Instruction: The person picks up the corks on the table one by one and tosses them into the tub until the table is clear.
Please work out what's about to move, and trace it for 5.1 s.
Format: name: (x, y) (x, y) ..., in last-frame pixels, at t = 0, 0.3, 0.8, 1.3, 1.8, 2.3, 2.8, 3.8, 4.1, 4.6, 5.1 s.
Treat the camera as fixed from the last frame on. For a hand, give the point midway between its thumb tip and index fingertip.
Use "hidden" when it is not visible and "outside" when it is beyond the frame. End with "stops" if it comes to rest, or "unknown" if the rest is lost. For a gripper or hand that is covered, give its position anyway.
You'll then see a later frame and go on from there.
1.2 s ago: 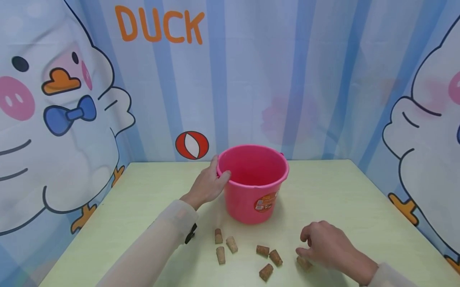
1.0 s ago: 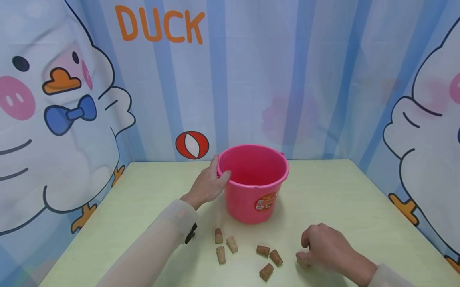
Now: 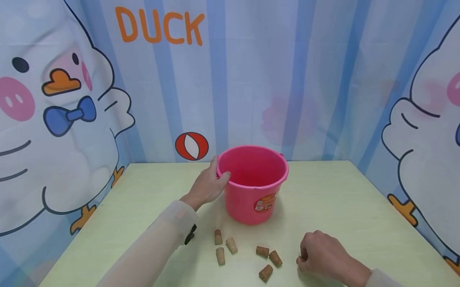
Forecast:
light tan cork: hidden hidden (298, 249) (295, 238) (293, 222) (292, 211) (291, 200) (287, 182) (285, 176) (282, 169) (276, 167)
right hand: (298, 253) (297, 253) (292, 244) (288, 234) (286, 217) (284, 206) (284, 198) (280, 180) (279, 174) (276, 168) (271, 168)

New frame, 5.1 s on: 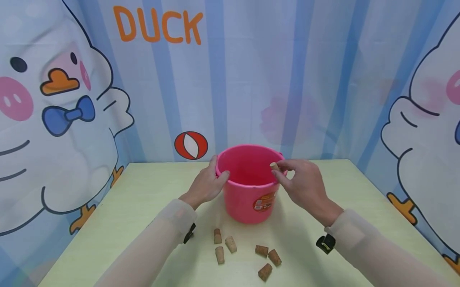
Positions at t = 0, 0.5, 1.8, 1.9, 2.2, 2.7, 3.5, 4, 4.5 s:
right hand: (270, 167) (264, 167) (267, 168) (267, 169) (269, 170) (274, 175) (278, 194) (276, 206) (275, 218)

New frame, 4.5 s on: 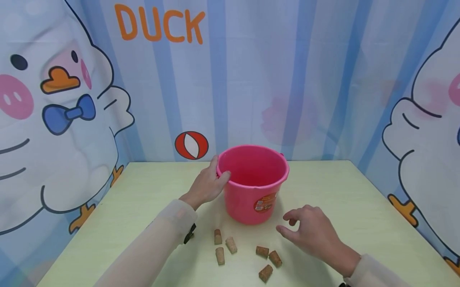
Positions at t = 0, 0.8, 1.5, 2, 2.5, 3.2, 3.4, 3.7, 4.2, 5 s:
brown cork: (275, 258) (275, 258) (275, 258) (273, 257) (276, 252) (276, 236) (275, 231) (275, 224) (278, 214) (278, 195)
right hand: (276, 219) (272, 238) (273, 249) (272, 252) (273, 248) (271, 232) (269, 228) (268, 222) (270, 212) (271, 193)

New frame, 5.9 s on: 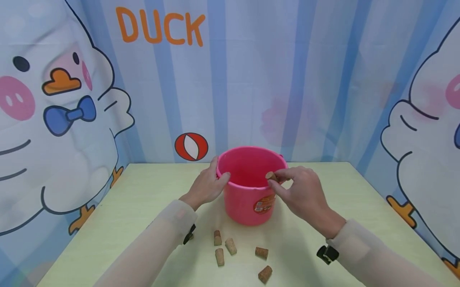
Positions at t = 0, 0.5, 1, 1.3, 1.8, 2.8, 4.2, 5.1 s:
brown cork: (272, 177) (267, 171) (265, 169) (260, 184) hidden hidden hidden hidden
right hand: (266, 178) (263, 172) (260, 170) (260, 172) (260, 171) (266, 183) (265, 206) (261, 217)

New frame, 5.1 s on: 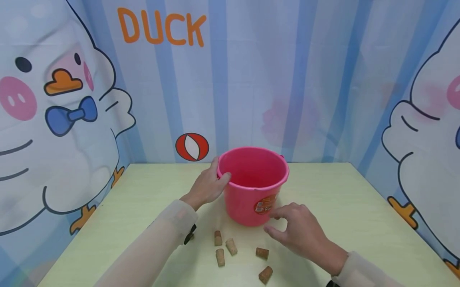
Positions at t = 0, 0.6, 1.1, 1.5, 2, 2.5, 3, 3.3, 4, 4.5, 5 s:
brown cork: (262, 253) (262, 253) (262, 253) (262, 253) (261, 252) (262, 251) (262, 243) (263, 238) (265, 224) (265, 217) (266, 207)
right hand: (262, 217) (259, 228) (258, 236) (256, 242) (258, 247) (257, 247) (257, 239) (257, 234) (258, 222) (259, 215) (260, 205)

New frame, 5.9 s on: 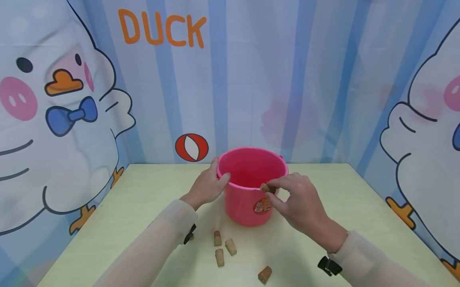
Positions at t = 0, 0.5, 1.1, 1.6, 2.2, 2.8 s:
brown cork: (267, 188) (267, 180) (265, 174) (260, 174) hidden hidden
right hand: (262, 188) (262, 180) (259, 176) (255, 175) stops

